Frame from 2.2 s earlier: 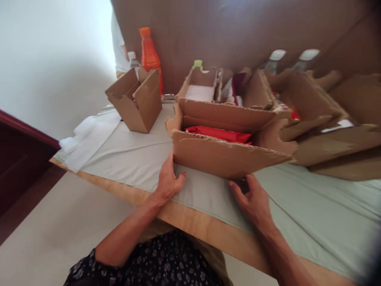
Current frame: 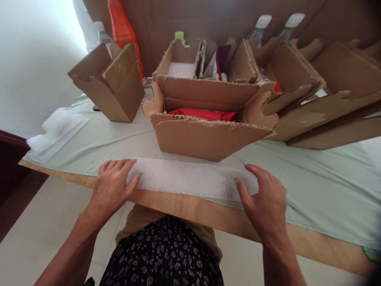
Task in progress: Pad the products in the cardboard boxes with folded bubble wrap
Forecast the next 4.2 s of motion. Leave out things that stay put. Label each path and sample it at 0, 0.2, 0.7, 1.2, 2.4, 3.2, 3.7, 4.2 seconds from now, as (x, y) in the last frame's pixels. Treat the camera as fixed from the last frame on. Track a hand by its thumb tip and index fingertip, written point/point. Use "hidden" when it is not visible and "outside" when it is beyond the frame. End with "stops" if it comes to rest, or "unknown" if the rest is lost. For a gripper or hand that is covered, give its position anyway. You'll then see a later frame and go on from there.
bubble wrap strip: (186, 178) (183, 177) (181, 176) (186, 178) (137, 159) (135, 158) (133, 167) (132, 164)
left hand: (138, 174)/(138, 164) (161, 184)/(167, 173) (166, 190)/(172, 176) (138, 170)/(136, 169) (136, 188)/(139, 176) (137, 177)/(135, 161) (134, 191)/(138, 183) (133, 184)/(133, 174)
right hand: (237, 179)/(240, 169) (206, 183)/(202, 171) (247, 190)/(247, 181) (233, 178)/(234, 179) (164, 192)/(164, 176) (163, 185)/(152, 179) (156, 182)/(149, 179) (154, 185)/(147, 184)

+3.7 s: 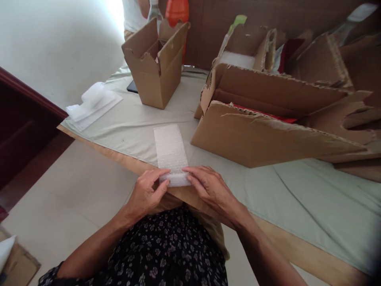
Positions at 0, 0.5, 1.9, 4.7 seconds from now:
bubble wrap strip: (171, 156) (169, 152) (180, 164) (222, 113)
left hand: (165, 179)/(169, 172) (164, 172)/(163, 162) (163, 173)/(162, 163) (204, 136)/(192, 101)
right hand: (189, 175)/(180, 170) (184, 177)/(176, 174) (189, 175)/(184, 167) outside

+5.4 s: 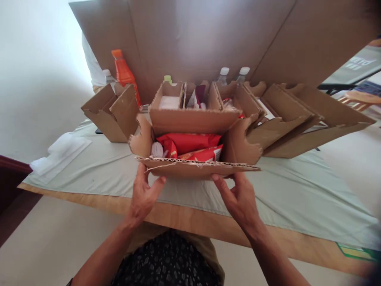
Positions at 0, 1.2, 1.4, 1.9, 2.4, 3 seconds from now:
cardboard box with red snack packets: (192, 149) (120, 143) (123, 138) (134, 118) (137, 112) (137, 112)
cardboard box with red and pink packets: (112, 114) (112, 114) (112, 114) (112, 114) (107, 111) (99, 145)
bubble wrap strip: (157, 149) (123, 166) (125, 161) hidden hidden hidden
left hand: (163, 174)/(155, 157) (140, 190)/(117, 174) (145, 184)/(121, 166) (156, 156)/(142, 138) (107, 122)/(102, 111) (107, 146)/(102, 137)
right hand: (215, 172)/(221, 175) (149, 157)/(148, 143) (149, 161)/(148, 143) (156, 157)/(152, 145) (157, 156)/(153, 147) (160, 151)/(157, 146)

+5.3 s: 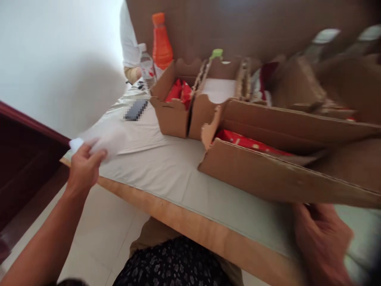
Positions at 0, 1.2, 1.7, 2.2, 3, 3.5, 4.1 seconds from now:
cardboard box with red and pink packets: (280, 155) (274, 157) (274, 157) (275, 159) (265, 144) stops
bubble wrap strip: (106, 141) (281, 243) (254, 232) (234, 219) (230, 213) (229, 214) (218, 235)
left hand: (107, 150)/(104, 140) (206, 211)/(209, 212) (176, 190)/(178, 179) (207, 178)/(203, 151) (205, 209)/(214, 192) (193, 202)/(197, 188) (157, 209)/(156, 206)

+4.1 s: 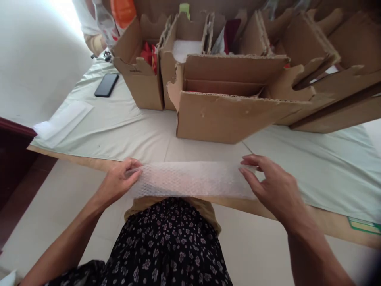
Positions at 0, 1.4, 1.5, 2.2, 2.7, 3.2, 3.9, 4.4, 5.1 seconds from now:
bubble wrap strip: (193, 180) (142, 146) (143, 146) (141, 143) (145, 145) (146, 146) (151, 153) (147, 163) (187, 178)
left hand: (140, 170)/(140, 169) (128, 174)/(133, 173) (129, 168)/(132, 171) (140, 180)/(139, 167) (136, 165)/(141, 158) (135, 161)/(138, 155) (139, 155)/(138, 148) (144, 171)/(147, 161) (181, 179)/(186, 155)
right hand: (242, 169)/(240, 162) (156, 167)/(151, 155) (160, 164)/(157, 150) (156, 168)/(149, 169) (157, 170)/(152, 165) (154, 161)/(150, 155) (156, 163)/(153, 156) (156, 166)/(151, 161) (206, 177)/(196, 171)

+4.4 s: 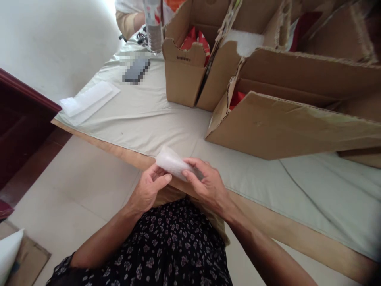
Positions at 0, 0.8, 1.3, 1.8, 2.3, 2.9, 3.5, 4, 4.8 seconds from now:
cardboard box with red and pink packets: (289, 107) (289, 107) (294, 126) (289, 124) (297, 121) (309, 110) (322, 111) (283, 122) (289, 123)
bubble wrap strip: (174, 164) (232, 196) (265, 144) (301, 85) (241, 120) (260, 112) (265, 119) hidden hidden
left hand: (174, 174)/(175, 162) (223, 195)/(237, 169) (234, 128)/(243, 127) (238, 131)/(240, 130) (242, 132)/(238, 130) (231, 133)/(218, 91) (253, 151)/(246, 115) (233, 147)/(226, 115) (99, 106)/(99, 103)
right hand: (184, 170)/(179, 163) (260, 201)/(247, 191) unknown

